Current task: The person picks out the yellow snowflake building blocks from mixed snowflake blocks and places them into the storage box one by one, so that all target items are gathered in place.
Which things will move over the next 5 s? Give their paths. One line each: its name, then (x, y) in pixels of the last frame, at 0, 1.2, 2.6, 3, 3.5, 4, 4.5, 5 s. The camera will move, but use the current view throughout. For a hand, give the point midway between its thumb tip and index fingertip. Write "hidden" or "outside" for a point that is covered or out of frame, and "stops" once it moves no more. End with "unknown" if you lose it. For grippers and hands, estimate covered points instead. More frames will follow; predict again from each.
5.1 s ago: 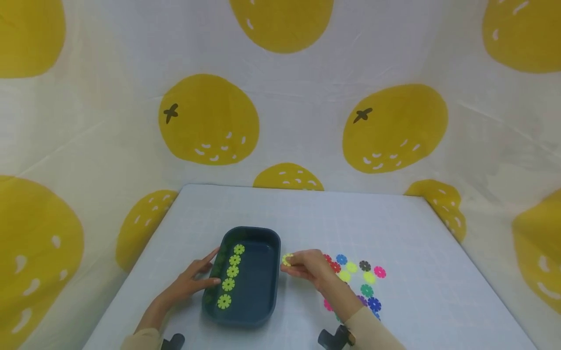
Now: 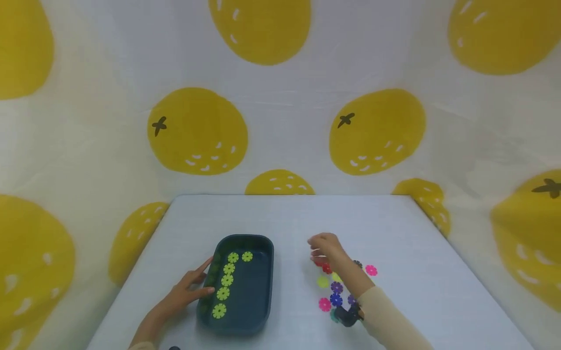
right hand: (309, 244) (360, 278) (362, 277) (362, 280) (365, 276) (364, 274) (357, 272) (353, 270)

